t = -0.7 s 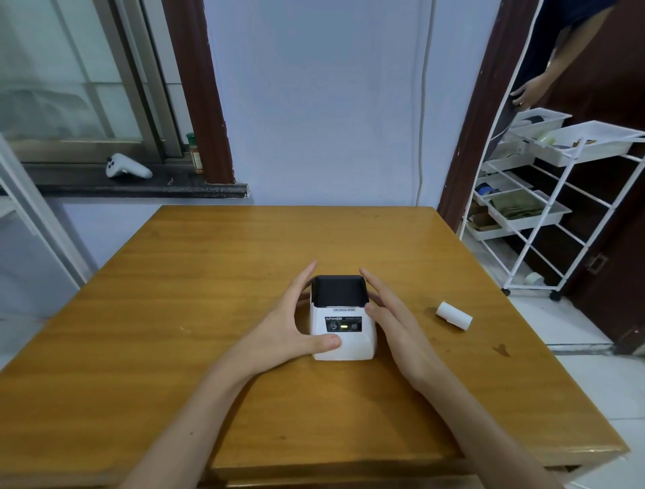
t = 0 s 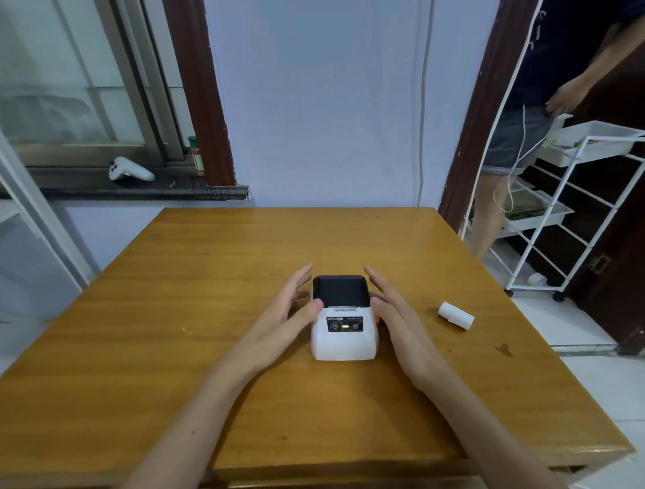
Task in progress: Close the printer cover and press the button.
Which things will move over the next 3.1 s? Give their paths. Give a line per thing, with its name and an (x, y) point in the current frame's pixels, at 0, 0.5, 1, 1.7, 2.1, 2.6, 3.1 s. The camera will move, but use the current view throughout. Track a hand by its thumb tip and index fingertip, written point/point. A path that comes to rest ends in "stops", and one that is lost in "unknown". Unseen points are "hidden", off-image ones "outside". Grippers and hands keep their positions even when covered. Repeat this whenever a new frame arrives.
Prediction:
left hand: (323, 299)/(314, 260) (317, 291)/(312, 260) (313, 289)/(311, 260) (308, 285)/(309, 259) (310, 290)/(312, 261) stops
right hand: (370, 297)/(363, 264) (376, 292)/(366, 262) stops

